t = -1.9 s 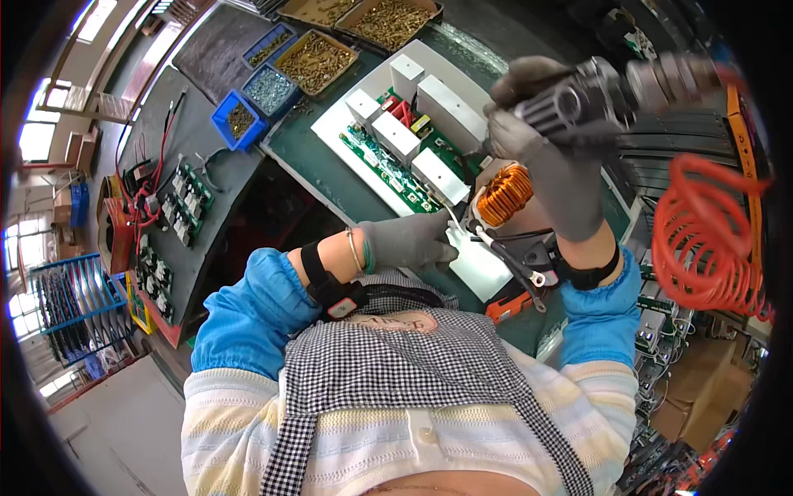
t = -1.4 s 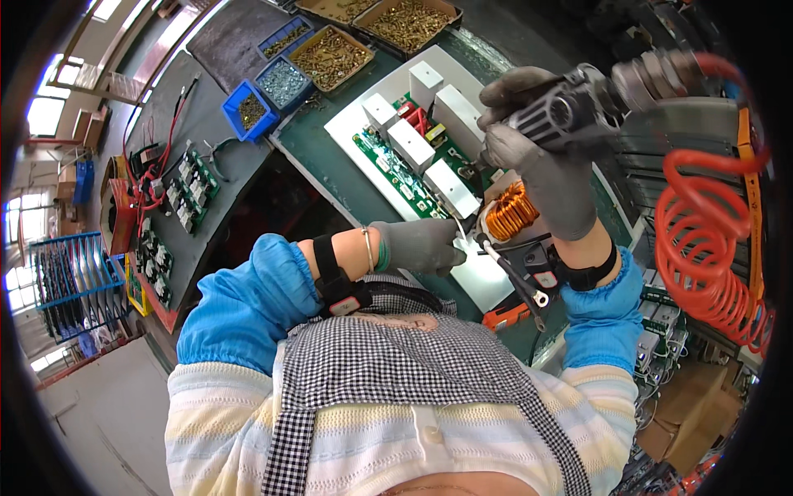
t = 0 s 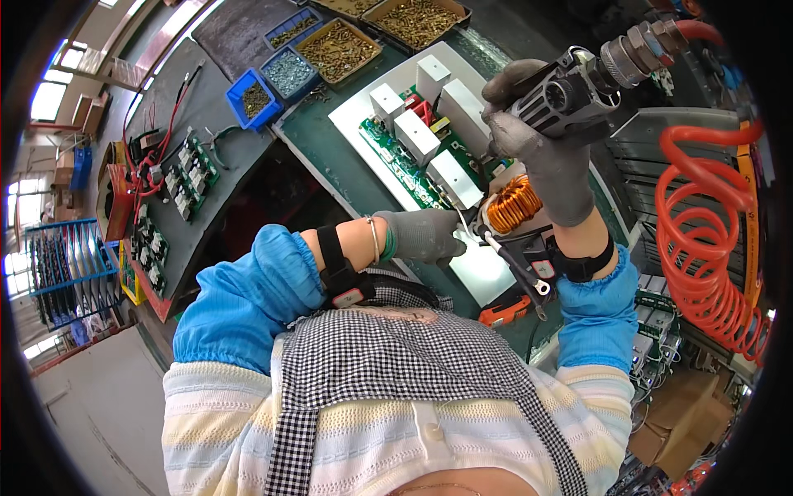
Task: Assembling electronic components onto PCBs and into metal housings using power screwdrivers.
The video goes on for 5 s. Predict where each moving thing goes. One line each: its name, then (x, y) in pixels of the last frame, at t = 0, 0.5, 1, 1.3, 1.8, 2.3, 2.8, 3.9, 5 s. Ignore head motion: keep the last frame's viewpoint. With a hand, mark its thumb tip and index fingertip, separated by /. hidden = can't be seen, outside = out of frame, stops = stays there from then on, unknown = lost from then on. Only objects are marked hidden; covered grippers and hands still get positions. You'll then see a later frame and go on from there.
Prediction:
silver pneumatic screwdriver with red coiled hose: (558, 102) (625, 136) (621, 252) (621, 253) (624, 257) (632, 231) (663, 237) (607, 214) (558, 75)
small brass screw: hidden hidden (441, 202) (429, 181) (436, 174) (459, 166) (505, 137) (469, 144) hidden
left hand: (459, 247)/(437, 260) (429, 252)/(435, 242) (431, 201)/(439, 194) (414, 159)/(431, 168) (418, 164)/(441, 169) (446, 167)/(456, 147) (463, 140)/(463, 120) (431, 220)/(425, 225) (466, 211)/(465, 230)
right hand: (498, 113)/(503, 75) (602, 117)/(593, 57) (657, 262)/(677, 192) (662, 261)/(685, 205) (661, 265)/(681, 217) (665, 221)/(666, 192) (695, 237)/(698, 216) (603, 193)/(643, 166) (490, 84)/(501, 36)

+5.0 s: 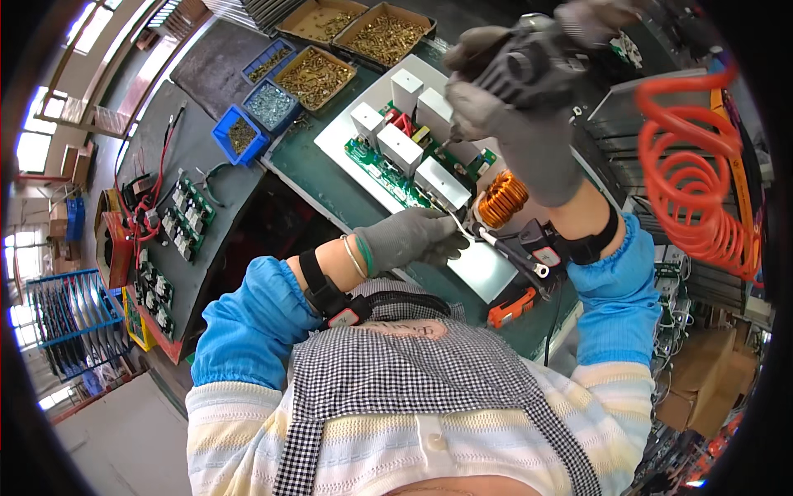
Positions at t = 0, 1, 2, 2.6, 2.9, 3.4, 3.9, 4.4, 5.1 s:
silver pneumatic screwdriver with red coiled hose: (520, 69) (571, 164) (567, 154) (570, 147) (542, 125) (538, 116) (477, 69) (505, 90) (499, 108)
left hand: (458, 214)/(460, 233) (449, 228)/(450, 250) (447, 242)/(443, 232) (446, 251)/(429, 239) (448, 252)/(428, 243) (448, 253)/(426, 245) (444, 256)/(431, 248) (443, 254)/(432, 247) (447, 252)/(435, 236)
right hand: (460, 89)/(464, 43) (524, 156)/(539, 121) (521, 144)/(537, 114) (520, 140)/(537, 99) (493, 119)/(512, 77) (484, 113)/(494, 81) (427, 100)/(435, 67) (444, 111)/(449, 75) (439, 142)/(443, 80)

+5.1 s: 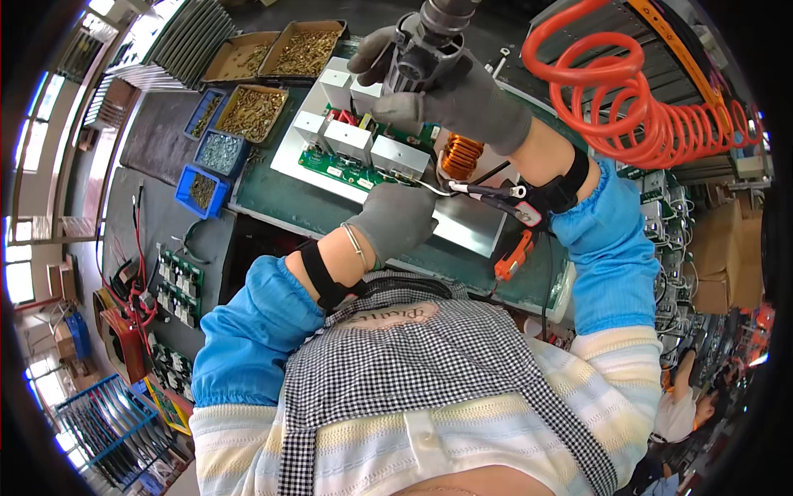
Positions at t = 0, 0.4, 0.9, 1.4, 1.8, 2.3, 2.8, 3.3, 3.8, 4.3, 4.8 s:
silver pneumatic screwdriver with red coiled hose: (419, 62) (409, 48) (404, 22) (704, 225) (705, 386) (670, 373) (644, 362) (571, 400) (556, 419) (606, 388) (628, 337)
left hand: (430, 224)/(414, 215) (427, 225)/(409, 218) (426, 222)/(410, 216) (437, 214)/(436, 189) (452, 212)/(457, 210) (369, 82)/(392, 76) (220, 92)/(219, 86) (272, 54)/(276, 47) (278, 38)/(280, 35) (214, 56)/(222, 49) (273, 96)/(295, 100)
right hand: (376, 112)/(360, 58) (370, 95)/(356, 54) (365, 69)/(348, 41) (726, 235)/(742, 190) unknown

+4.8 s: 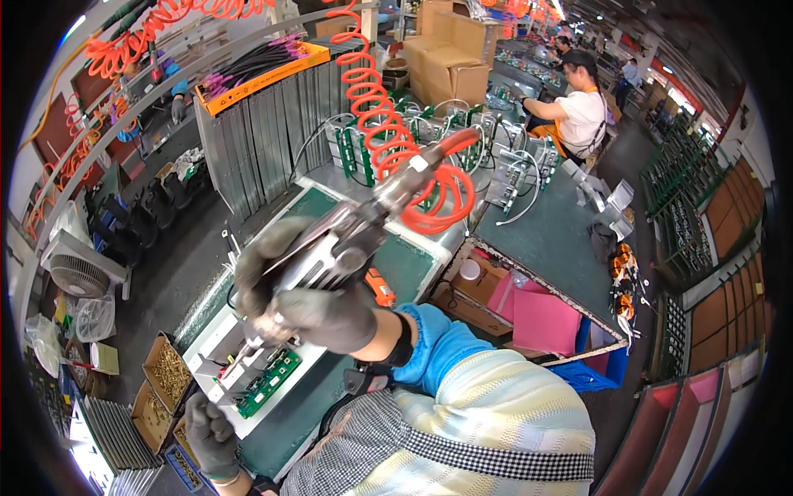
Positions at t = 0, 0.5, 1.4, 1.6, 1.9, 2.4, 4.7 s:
silver pneumatic screwdriver with red coiled hose: (320, 267) (314, 269) (390, 165) (390, 158) (360, 168) (309, 203) (260, 285)
small brass screw: hidden hidden (273, 235) (281, 229) (274, 252) (259, 327) (270, 386)
left hand: (189, 406)/(198, 396) (215, 376)/(225, 366) (301, 295)/(341, 298) (344, 326)/(358, 322) (312, 372)/(318, 367) (289, 356)/(302, 348) (271, 389)/(276, 373)
right hand: (286, 307)/(272, 242) (277, 293)/(276, 247) (417, 133)/(391, 125) (412, 129)/(389, 121) (376, 134)/(355, 132) (305, 173)/(289, 168) (250, 277)/(223, 258)

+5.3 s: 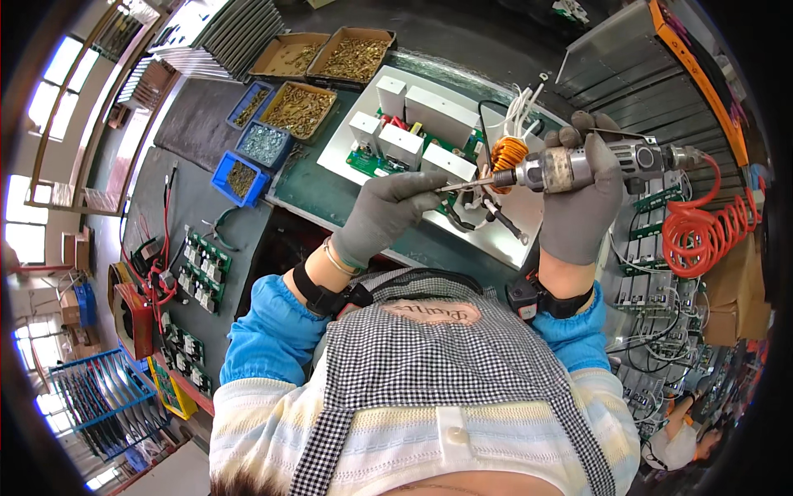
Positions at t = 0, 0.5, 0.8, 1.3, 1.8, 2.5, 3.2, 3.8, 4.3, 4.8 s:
silver pneumatic screwdriver with red coiled hose: (585, 166) (653, 191) (645, 195) (630, 193) (608, 179) (563, 178) (467, 123) (496, 150) (508, 209) (541, 289)
small brass screw: (440, 190) (490, 138) (493, 151) (472, 167) (439, 181) (426, 195) hidden hidden hidden hidden
left hand: (437, 198)/(437, 170) (514, 225)/(511, 257) (458, 255)/(458, 259) (423, 213)/(417, 199) (430, 206)/(444, 227) (451, 209)/(447, 225) (453, 209)/(452, 225) (351, 202)/(365, 195) (258, 99)/(265, 103) (270, 91)/(276, 90)
right hand: (591, 144)/(600, 118) (680, 179)/(676, 157) (671, 183)/(677, 170) (653, 175)/(659, 157) (626, 157)/(634, 130) (534, 167)/(553, 115) (417, 143)/(420, 116) (445, 163)/(445, 107) (496, 199)/(541, 135) (531, 272)/(596, 237)

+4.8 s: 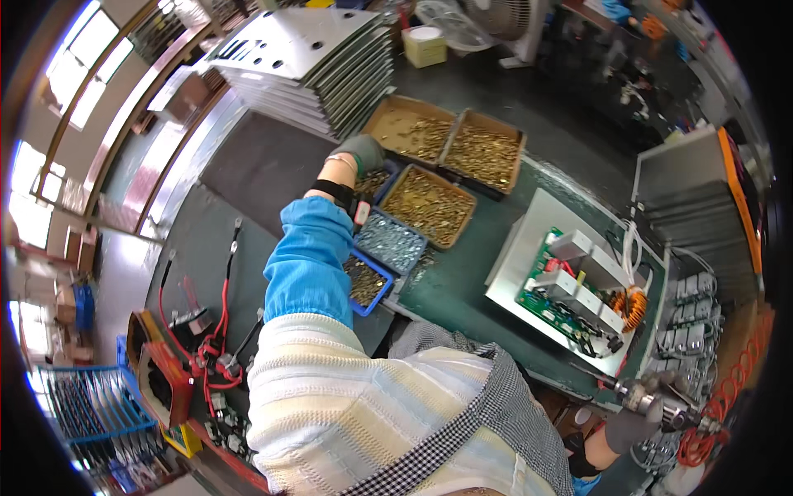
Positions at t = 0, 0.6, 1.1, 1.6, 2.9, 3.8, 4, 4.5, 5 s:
silver pneumatic screwdriver with red coiled hose: (657, 407) (635, 319) (653, 318) (622, 306) (618, 328) (635, 390) (647, 396) (657, 406) (657, 399)
left hand: (376, 163)/(380, 161) (386, 183)/(390, 176) (407, 177)/(414, 162) (496, 251)/(497, 282) (629, 271)/(622, 304) (658, 396)/(654, 376) (710, 346)/(705, 326) (742, 195)/(741, 190) (744, 191)/(743, 186)
right hand: (658, 401)/(684, 375) (673, 306)/(678, 272) (695, 316)/(704, 285) (659, 296)/(663, 263) (591, 349)/(622, 295) (600, 405)/(624, 370) (621, 414)/(641, 388) (645, 417)/(654, 398) (647, 410)/(656, 390)

